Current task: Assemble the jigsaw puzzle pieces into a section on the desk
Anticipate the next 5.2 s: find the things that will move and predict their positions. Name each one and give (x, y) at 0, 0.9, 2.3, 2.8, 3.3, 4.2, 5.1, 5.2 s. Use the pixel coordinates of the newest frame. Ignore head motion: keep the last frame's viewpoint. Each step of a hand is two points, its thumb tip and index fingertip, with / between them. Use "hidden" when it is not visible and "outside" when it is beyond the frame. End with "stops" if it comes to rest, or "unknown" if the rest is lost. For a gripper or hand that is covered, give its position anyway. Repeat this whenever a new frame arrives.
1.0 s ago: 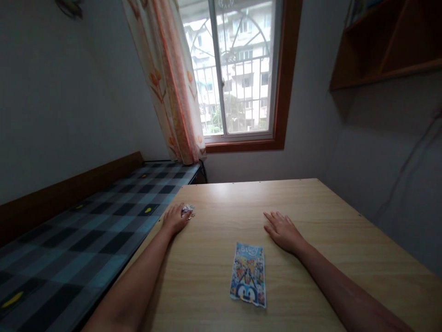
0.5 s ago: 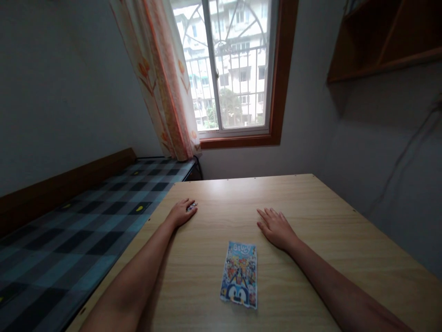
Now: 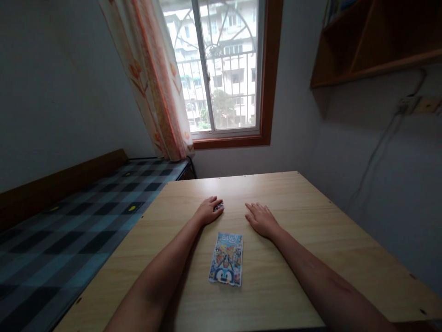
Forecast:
pile of jigsaw pieces: (218, 207) (226, 212) (226, 212) (226, 212) (226, 212) (226, 212) (231, 217) (232, 217)
Bluey picture sheet: (227, 258) (227, 258) (239, 285) (238, 284) (238, 285) (238, 281) stops
left hand: (223, 210)/(222, 201) (216, 209)/(216, 204) (238, 269)/(228, 264) (226, 216)/(226, 204) (234, 252)/(224, 251) (227, 209)/(225, 201) (233, 213)/(238, 208) (234, 215)/(239, 209)
right hand: (246, 216)/(246, 205) (245, 217)/(245, 207) (238, 217)/(232, 208) (239, 214)/(237, 203) (239, 214)/(237, 203) (238, 209)/(239, 212) (244, 215)/(248, 222) (246, 210)/(250, 217)

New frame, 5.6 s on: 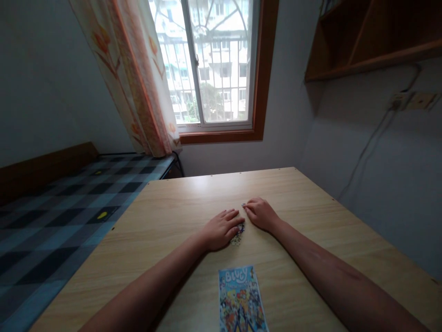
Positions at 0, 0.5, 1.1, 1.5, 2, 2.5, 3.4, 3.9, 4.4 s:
dark patterned jigsaw piece: (244, 206) (235, 209) hidden hidden hidden hidden hidden hidden (182, 193)
left hand: (238, 229)/(245, 220) (221, 210)/(227, 210) (224, 214)/(228, 214) (203, 209)/(206, 212) (203, 208)/(205, 210) (194, 200)/(185, 195) (191, 199)/(183, 193) (190, 198)/(182, 192) (210, 205)/(202, 214)
right hand: (246, 209)/(243, 210) (245, 212)/(237, 210) (247, 211)/(240, 211) (248, 211)/(242, 214) (248, 211)/(241, 214) (248, 211)/(242, 214) (244, 212)/(241, 215) (243, 222)/(234, 225) (244, 219)/(237, 222)

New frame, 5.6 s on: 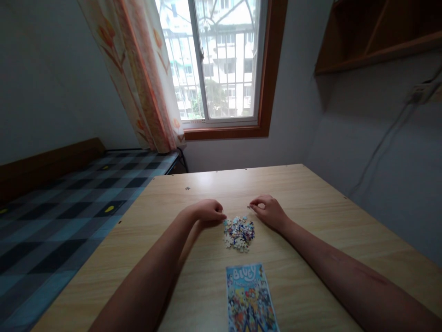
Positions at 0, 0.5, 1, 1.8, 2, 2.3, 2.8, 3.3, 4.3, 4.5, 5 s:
light blue jigsaw piece: hidden hidden (224, 216) (212, 201) (209, 198) (195, 195) stops
left hand: (225, 218)/(216, 220) (222, 218)/(216, 218) (223, 217)/(223, 216) (212, 198)/(211, 201) (208, 201)/(207, 204) (194, 201)/(194, 201) (184, 198)/(183, 193) (185, 192)/(188, 191) (226, 217)/(231, 214) (226, 219)/(231, 220) (195, 191)/(198, 194)
right hand: (251, 205)/(250, 208) (248, 215)/(242, 214) (248, 211)/(244, 214) (248, 209)/(245, 214) (249, 209)/(245, 213) (249, 209)/(244, 213) (249, 207)/(245, 211) stops

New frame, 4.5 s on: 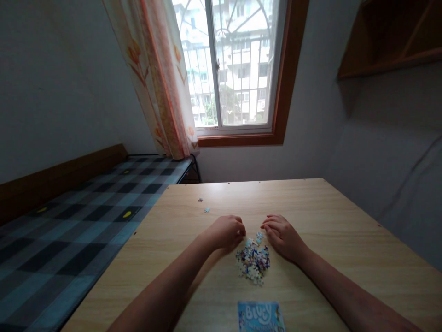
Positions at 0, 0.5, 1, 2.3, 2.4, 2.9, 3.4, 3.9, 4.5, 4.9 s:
left hand: (240, 239)/(244, 239) (208, 204)/(211, 206) (203, 207)/(206, 204) (206, 206)/(208, 205) (204, 206)/(207, 204) (197, 205)/(197, 196) (197, 207)/(200, 200) (198, 205)/(200, 200) (200, 204)/(201, 198) (202, 205)/(201, 198)
right hand: (266, 226)/(261, 230) (266, 226)/(261, 230) (266, 227)/(261, 230) (268, 223)/(263, 227) (269, 220)/(264, 223) (249, 209)/(246, 203) (215, 203)/(210, 202) (211, 199)/(207, 199) stops

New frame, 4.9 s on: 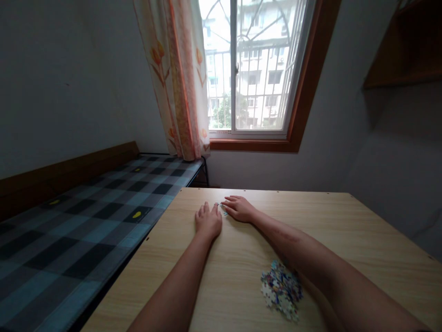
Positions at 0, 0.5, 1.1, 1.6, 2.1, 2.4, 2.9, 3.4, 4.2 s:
light blue jigsaw piece: (225, 215) (225, 215) (225, 215) (225, 215) (225, 215) (225, 215) (226, 212) (227, 208) (227, 206)
left hand: (218, 212)/(216, 204) (219, 211)/(216, 204) (219, 211)/(217, 204) (220, 211)/(216, 204) (221, 211)/(216, 204) (211, 207)/(208, 201) (208, 207)/(208, 201) (208, 207)/(207, 201) (222, 213)/(222, 207)
right hand: (225, 208)/(220, 203) (225, 210)/(220, 204) (225, 210)/(221, 202) (225, 209)/(220, 204) (225, 209)/(220, 205) (226, 208)/(223, 202) (228, 210)/(229, 210) stops

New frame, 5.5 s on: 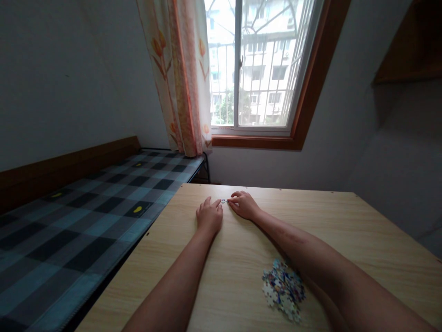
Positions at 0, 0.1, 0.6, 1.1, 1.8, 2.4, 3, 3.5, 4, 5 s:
left hand: (220, 206)/(220, 200) (221, 207)/(222, 203) (222, 208)/(223, 205) (221, 207)/(222, 204) (220, 207)/(221, 204) (220, 208)/(222, 206) (221, 207)/(223, 210) (252, 237)/(241, 241) (265, 269)/(250, 259) (268, 267)/(251, 260)
right hand: (229, 202)/(226, 202) (229, 203)/(226, 202) (229, 202)/(226, 202) (229, 203)/(226, 202) (230, 202)/(227, 203) (231, 201)/(228, 200) (237, 193)/(234, 192) (263, 209)/(259, 204) (279, 259)/(270, 250) (275, 241)/(273, 241)

